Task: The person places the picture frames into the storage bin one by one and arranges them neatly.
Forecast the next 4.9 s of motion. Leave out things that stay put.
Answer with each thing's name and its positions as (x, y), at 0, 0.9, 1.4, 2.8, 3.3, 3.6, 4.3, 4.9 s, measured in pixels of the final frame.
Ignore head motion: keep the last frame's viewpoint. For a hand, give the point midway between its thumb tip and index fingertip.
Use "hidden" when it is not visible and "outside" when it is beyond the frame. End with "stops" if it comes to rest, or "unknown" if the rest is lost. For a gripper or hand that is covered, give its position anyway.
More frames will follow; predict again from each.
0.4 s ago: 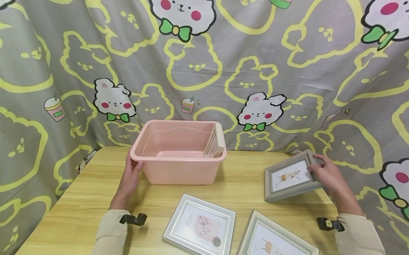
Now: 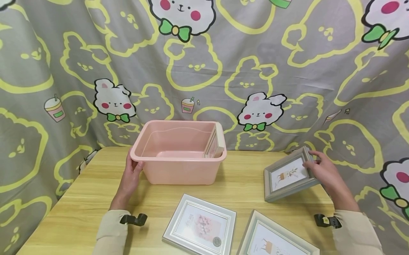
gray picture frame with deer print: (290, 175) (285, 172) (281, 171) (278, 168) (276, 162) (275, 160) (266, 153) (263, 150)
right hand: (310, 156) (300, 151) (291, 148) (286, 145) (287, 138) (286, 136) (276, 131) (274, 128)

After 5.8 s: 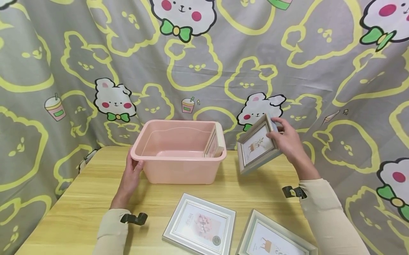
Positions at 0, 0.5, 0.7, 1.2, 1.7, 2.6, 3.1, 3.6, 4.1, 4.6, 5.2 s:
gray picture frame with deer print: (258, 145) (255, 142) (254, 140) (252, 136) (248, 134) (246, 130) (246, 127) (247, 123) (247, 119) (248, 117) (243, 117)
right hand: (272, 124) (269, 121) (268, 118) (265, 113) (260, 112) (259, 107) (260, 103) (261, 98) (262, 95) (263, 91) (259, 92)

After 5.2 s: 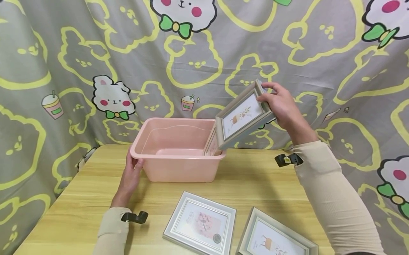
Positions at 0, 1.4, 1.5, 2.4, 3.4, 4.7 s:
gray picture frame with deer print: (243, 115) (231, 120) (231, 121) (222, 126) (215, 131) (211, 135)
right hand: (260, 89) (248, 96) (247, 96) (235, 103) (223, 110) (218, 116)

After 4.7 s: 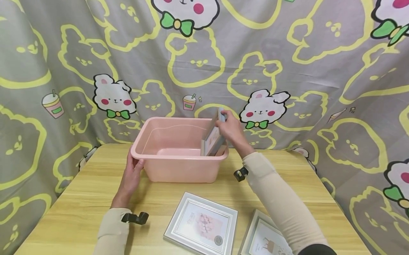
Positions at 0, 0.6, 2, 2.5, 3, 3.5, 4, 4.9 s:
right hand: (220, 116) (218, 118) (216, 123) (215, 124) (214, 125) (216, 126) (216, 127) (216, 132)

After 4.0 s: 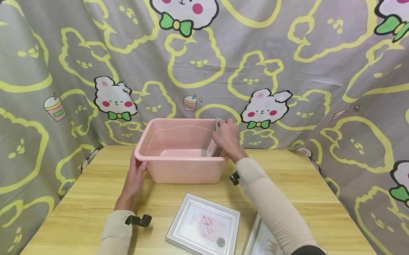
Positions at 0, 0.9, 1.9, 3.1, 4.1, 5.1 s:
right hand: (217, 127) (217, 133) (219, 137) (234, 162) unknown

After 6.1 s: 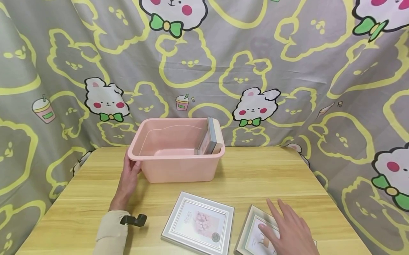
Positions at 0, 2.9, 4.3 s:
pale green-beige picture frame with deer print: (272, 242) (277, 237) (278, 233)
right hand: (265, 215) (311, 233) (312, 222)

